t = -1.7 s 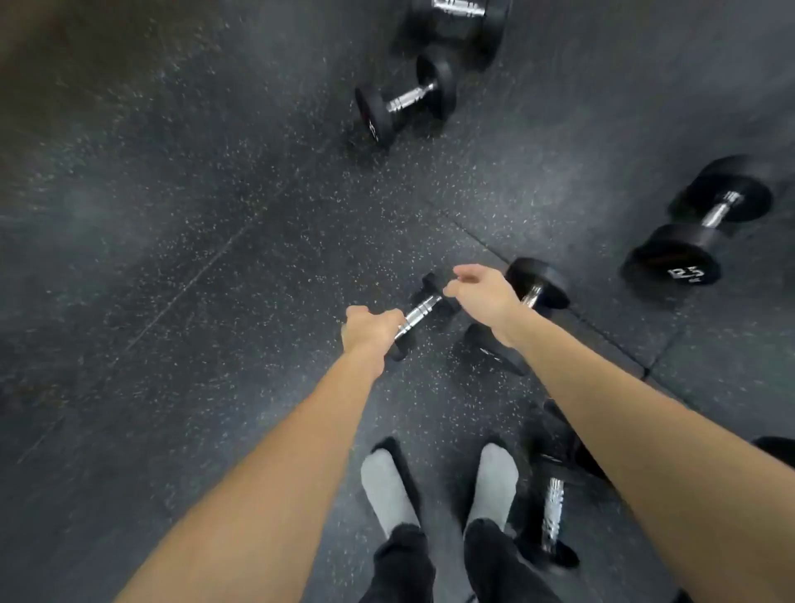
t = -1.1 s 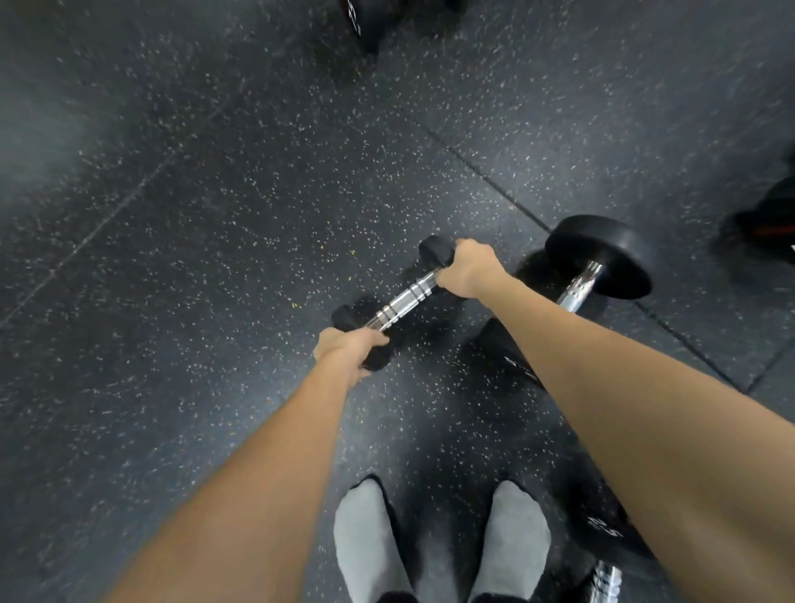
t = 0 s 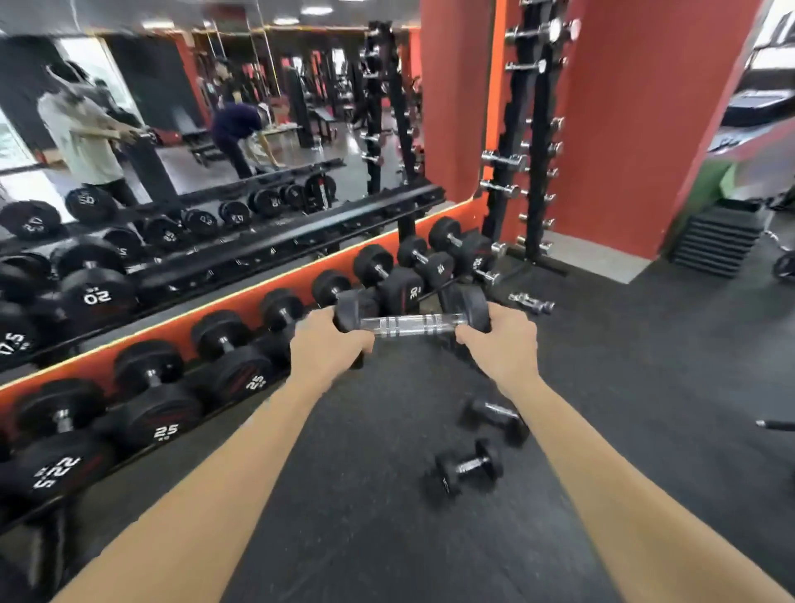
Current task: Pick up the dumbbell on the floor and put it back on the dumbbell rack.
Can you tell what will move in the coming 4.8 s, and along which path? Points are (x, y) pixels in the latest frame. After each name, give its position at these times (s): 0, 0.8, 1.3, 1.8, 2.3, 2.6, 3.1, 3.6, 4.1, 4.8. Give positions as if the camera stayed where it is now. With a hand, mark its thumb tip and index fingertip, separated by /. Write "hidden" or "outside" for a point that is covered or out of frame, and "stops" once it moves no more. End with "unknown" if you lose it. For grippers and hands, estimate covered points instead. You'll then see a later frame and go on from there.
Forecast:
small black 2.5 kg dumbbell: (414, 324) (336, 129) (346, 116) (389, 121) (420, 145) (423, 166) (424, 188) (424, 194) (424, 194) hidden
left hand: (373, 341)/(357, 336) (303, 136)/(288, 131) (321, 116)/(311, 113) (369, 118)/(363, 114) (400, 134)/(398, 132) (407, 152)/(405, 151) (408, 169)/(412, 166) (432, 173)/(433, 167) (497, 175)/(504, 176) (540, 259)/(554, 267)
right hand: (462, 328)/(472, 338) (376, 121)/(381, 126) (370, 109)/(371, 110) (403, 115)/(405, 116) (427, 136)/(429, 138) (428, 154)/(430, 154) (426, 175)/(431, 176) (438, 178)/(442, 180) (504, 186)/(511, 185) (530, 277)/(550, 283)

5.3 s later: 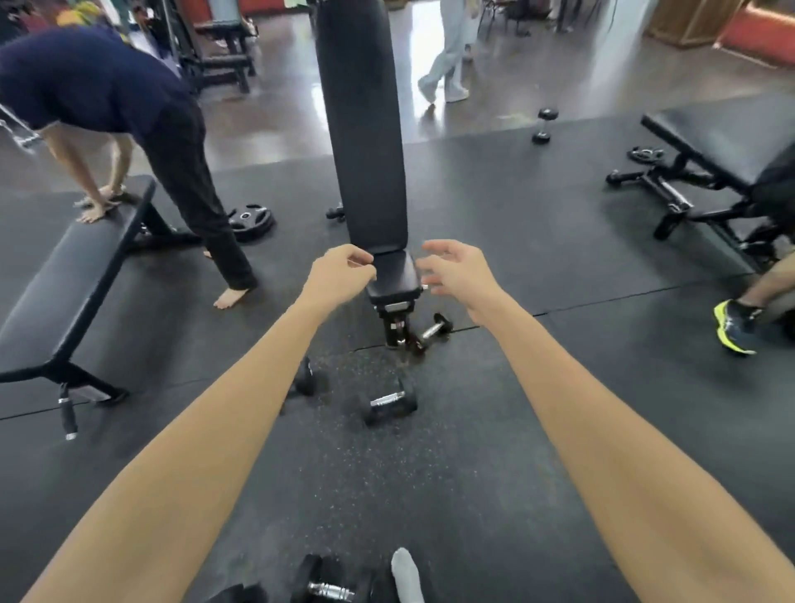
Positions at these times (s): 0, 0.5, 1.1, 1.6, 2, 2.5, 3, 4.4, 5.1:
small black 2.5 kg dumbbell: (430, 333) (430, 333) (430, 333) (430, 333) (431, 333) (432, 343) (446, 274) hidden hidden
left hand: (368, 272)/(375, 263) (453, 222)/(455, 213) (454, 231)/(454, 228) (443, 266)/(443, 263) (427, 321)/(421, 328) (429, 336)/(421, 338) (444, 266)/(435, 265) unknown
right hand: (423, 264)/(423, 248) (489, 205)/(489, 196) (479, 212)/(475, 211) (452, 246)/(447, 246) (446, 305)/(446, 304) (444, 318)/(442, 318) (463, 246)/(456, 241) unknown

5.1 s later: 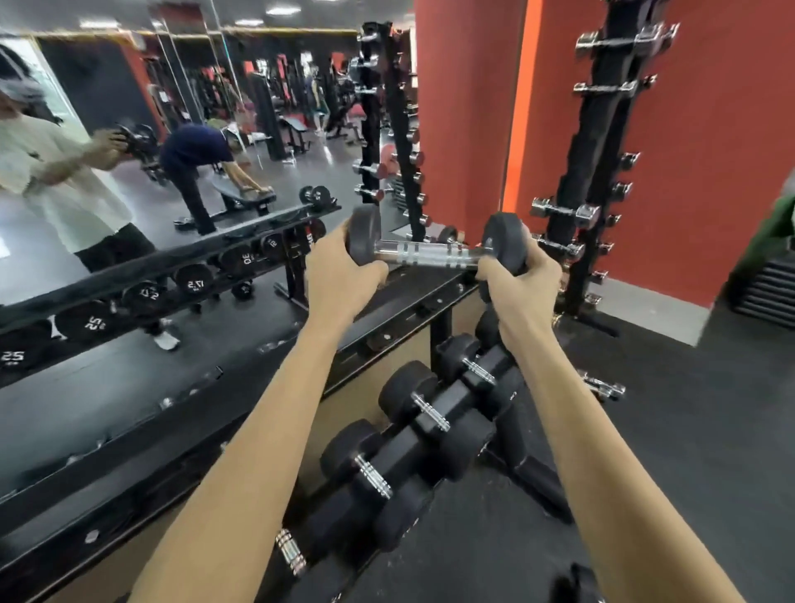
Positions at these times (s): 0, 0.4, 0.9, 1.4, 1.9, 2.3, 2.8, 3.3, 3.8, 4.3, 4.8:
small black 2.5 kg dumbbell: (432, 255) (423, 226) (423, 252) (422, 276) stops
left hand: (381, 274)/(377, 249) (390, 233)/(391, 220) (398, 243)/(402, 237) (404, 261)/(405, 253) (427, 252)/(424, 249) (479, 255)/(479, 266) (675, 414)/(680, 419) unknown
right hand: (482, 268)/(492, 243) (449, 234)/(453, 224) (438, 255)/(446, 249) (434, 275)/(443, 284) (444, 264)/(442, 265) (502, 275)/(503, 274) (738, 451)/(740, 438) unknown

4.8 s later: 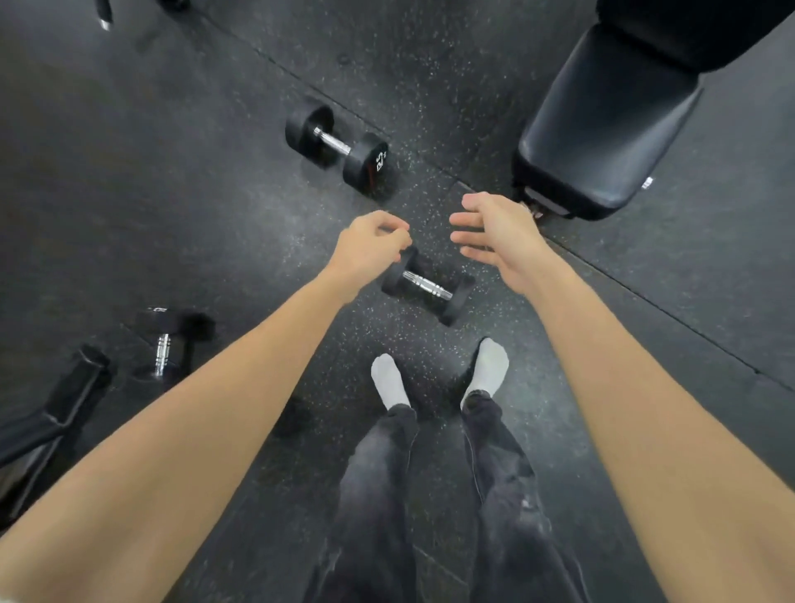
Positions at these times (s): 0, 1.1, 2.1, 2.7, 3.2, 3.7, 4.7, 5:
black 7.5 kg dumbbell: (427, 286) (410, 280) (356, 282) (184, 348) outside hidden outside outside
left hand: (405, 238)/(411, 231) (428, 305)/(434, 277) (325, 250)/(346, 266) (84, 350)/(150, 350) unknown
right hand: (465, 200)/(457, 202) (475, 277)/(464, 282) (341, 251)/(354, 267) (84, 336)/(134, 335) unknown

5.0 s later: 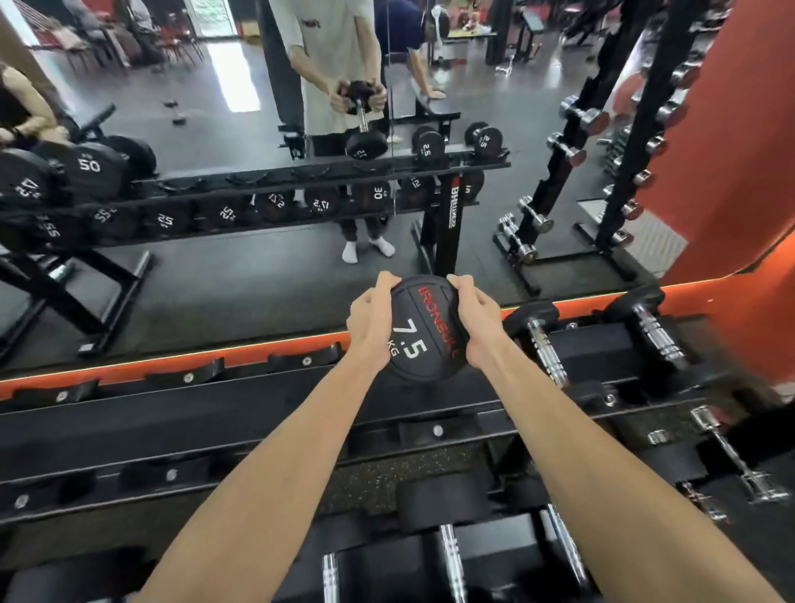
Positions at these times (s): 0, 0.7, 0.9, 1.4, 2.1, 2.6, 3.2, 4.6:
black 7.5 kg dumbbell: (425, 328) (427, 345) (429, 358) (427, 368) (440, 361) stops
left hand: (400, 275)/(408, 296) (464, 367)/(441, 329) (455, 412)/(442, 365) (440, 447)/(432, 403) (487, 505)/(499, 473) outside unknown
right hand: (446, 280)/(437, 300) (439, 314)/(444, 322) (436, 391)/(433, 359) (467, 437)/(451, 401) (502, 517)/(535, 469) unknown

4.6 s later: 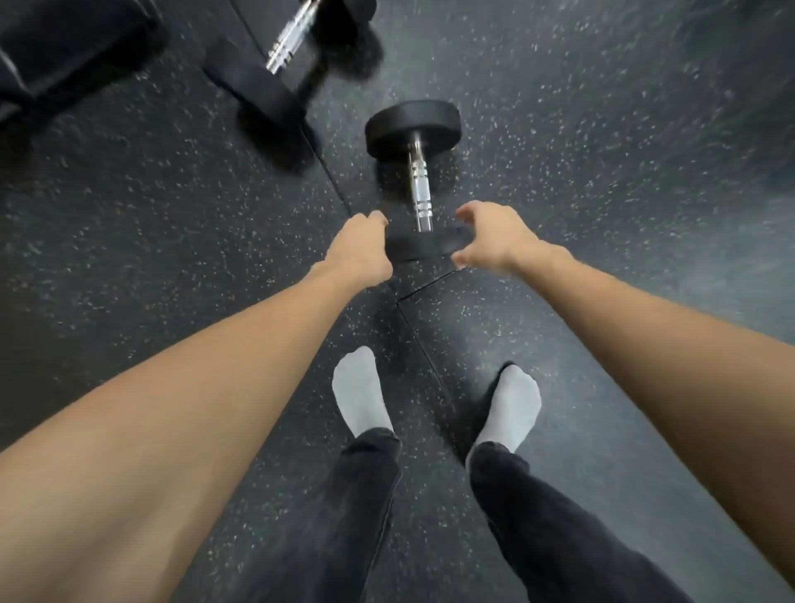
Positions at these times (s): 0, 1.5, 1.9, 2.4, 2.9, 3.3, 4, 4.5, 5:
black 7.5 kg dumbbell: (420, 187) (424, 324) (399, 312) hidden hidden hidden hidden hidden hidden
left hand: (374, 269)/(382, 223) (407, 347)/(393, 308) (364, 341)/(368, 297) unknown
right hand: (456, 264)/(463, 220) (415, 329)/(432, 306) (376, 302)/(409, 280) unknown

